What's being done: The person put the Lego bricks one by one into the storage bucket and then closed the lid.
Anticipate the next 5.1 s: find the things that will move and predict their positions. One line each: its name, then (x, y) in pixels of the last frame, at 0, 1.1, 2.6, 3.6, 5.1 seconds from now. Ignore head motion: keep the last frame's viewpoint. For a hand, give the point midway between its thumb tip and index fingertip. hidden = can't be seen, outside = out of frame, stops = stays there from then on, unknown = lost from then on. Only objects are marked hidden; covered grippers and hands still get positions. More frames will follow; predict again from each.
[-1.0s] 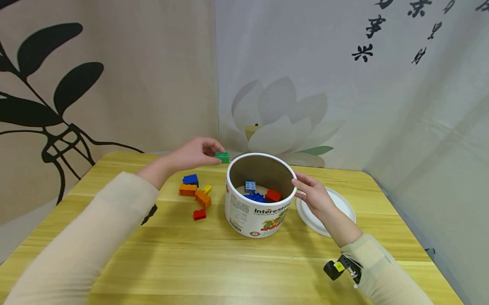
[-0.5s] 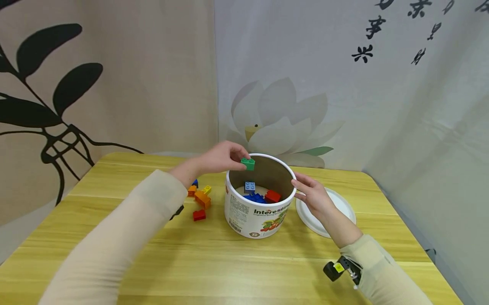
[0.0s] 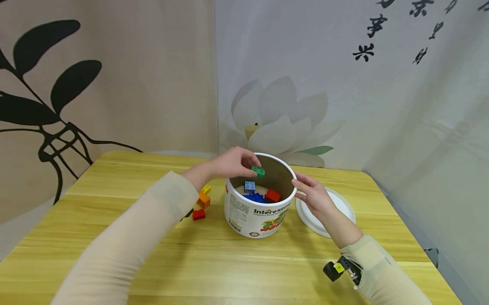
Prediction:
orange Lego brick: (188, 190) (188, 190) (182, 194) (181, 167) (255, 170)
left hand: (254, 173) (188, 177) (175, 192) (174, 165) (246, 168)

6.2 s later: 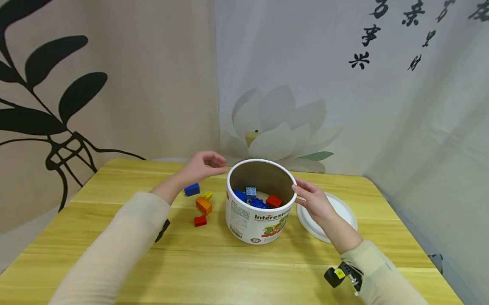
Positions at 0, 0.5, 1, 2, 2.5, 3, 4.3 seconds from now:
orange Lego brick: (204, 206) (204, 206) (204, 206) (197, 202) (192, 185) (199, 169) (262, 181)
left hand: (222, 168) (202, 189) (199, 201) (190, 200) (186, 183) (191, 168) (255, 172)

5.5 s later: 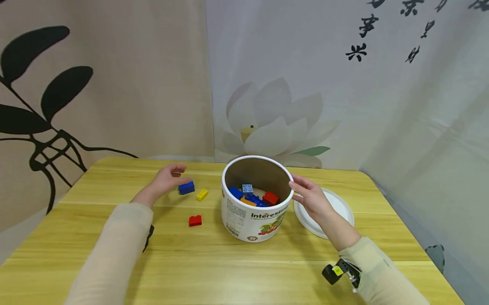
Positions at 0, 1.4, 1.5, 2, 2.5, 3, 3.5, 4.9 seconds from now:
blue Lego brick: (186, 187) (178, 177) (178, 176) (180, 169) (191, 158) (218, 157) (246, 163) hidden
left hand: (185, 173) (172, 176) (172, 175) (174, 167) (185, 156) (211, 156) (238, 161) (220, 159)

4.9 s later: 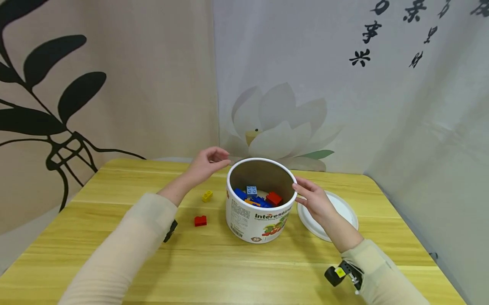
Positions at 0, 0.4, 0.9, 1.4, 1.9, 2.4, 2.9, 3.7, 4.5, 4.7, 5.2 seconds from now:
small yellow Lego brick: (207, 196) (207, 196) (207, 196) (208, 196) (205, 195) (201, 184) (203, 171) (224, 160) (261, 170) (260, 202) hidden
left hand: (226, 161) (204, 176) (204, 193) (204, 197) (201, 194) (197, 184) (198, 171) (221, 161) (256, 169) (254, 168) (214, 169)

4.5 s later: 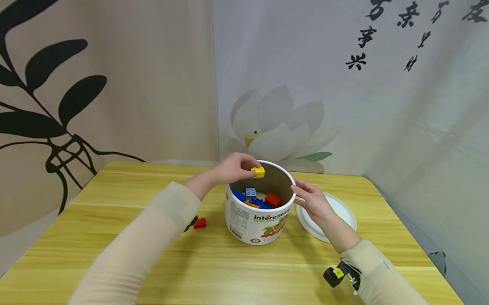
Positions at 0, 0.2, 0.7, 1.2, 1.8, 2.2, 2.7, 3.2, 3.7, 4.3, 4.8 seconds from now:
small yellow Lego brick: (258, 172) (258, 204) hidden hidden hidden hidden hidden hidden hidden hidden hidden
small red Lego brick: (199, 223) (199, 223) (199, 223) (199, 223) (200, 221) (199, 210) (203, 191) (209, 172) (224, 164) (249, 165) (265, 203)
left hand: (254, 171) (252, 170) (213, 172) (198, 204) (198, 222) (197, 210) (200, 191) (206, 172) (220, 164) (246, 166) (254, 174)

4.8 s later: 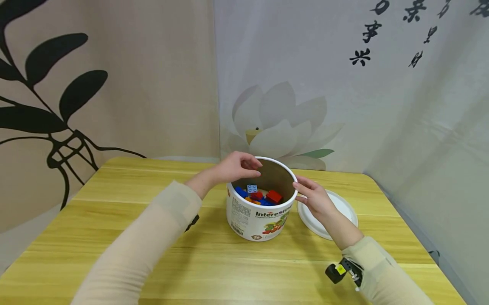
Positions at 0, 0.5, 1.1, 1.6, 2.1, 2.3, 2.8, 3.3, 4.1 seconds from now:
round white bucket lid: (328, 214) (328, 214) (328, 214) (330, 213) (340, 213) (349, 205) (335, 175) (295, 162) (276, 143)
left hand: (256, 171) (265, 168) (331, 191) (305, 208) (309, 206) (316, 198) (297, 167) (256, 158) (235, 141)
right hand: (290, 180) (301, 178) (349, 196) (350, 205) (360, 209) (368, 201) (357, 173) (327, 158) (307, 148)

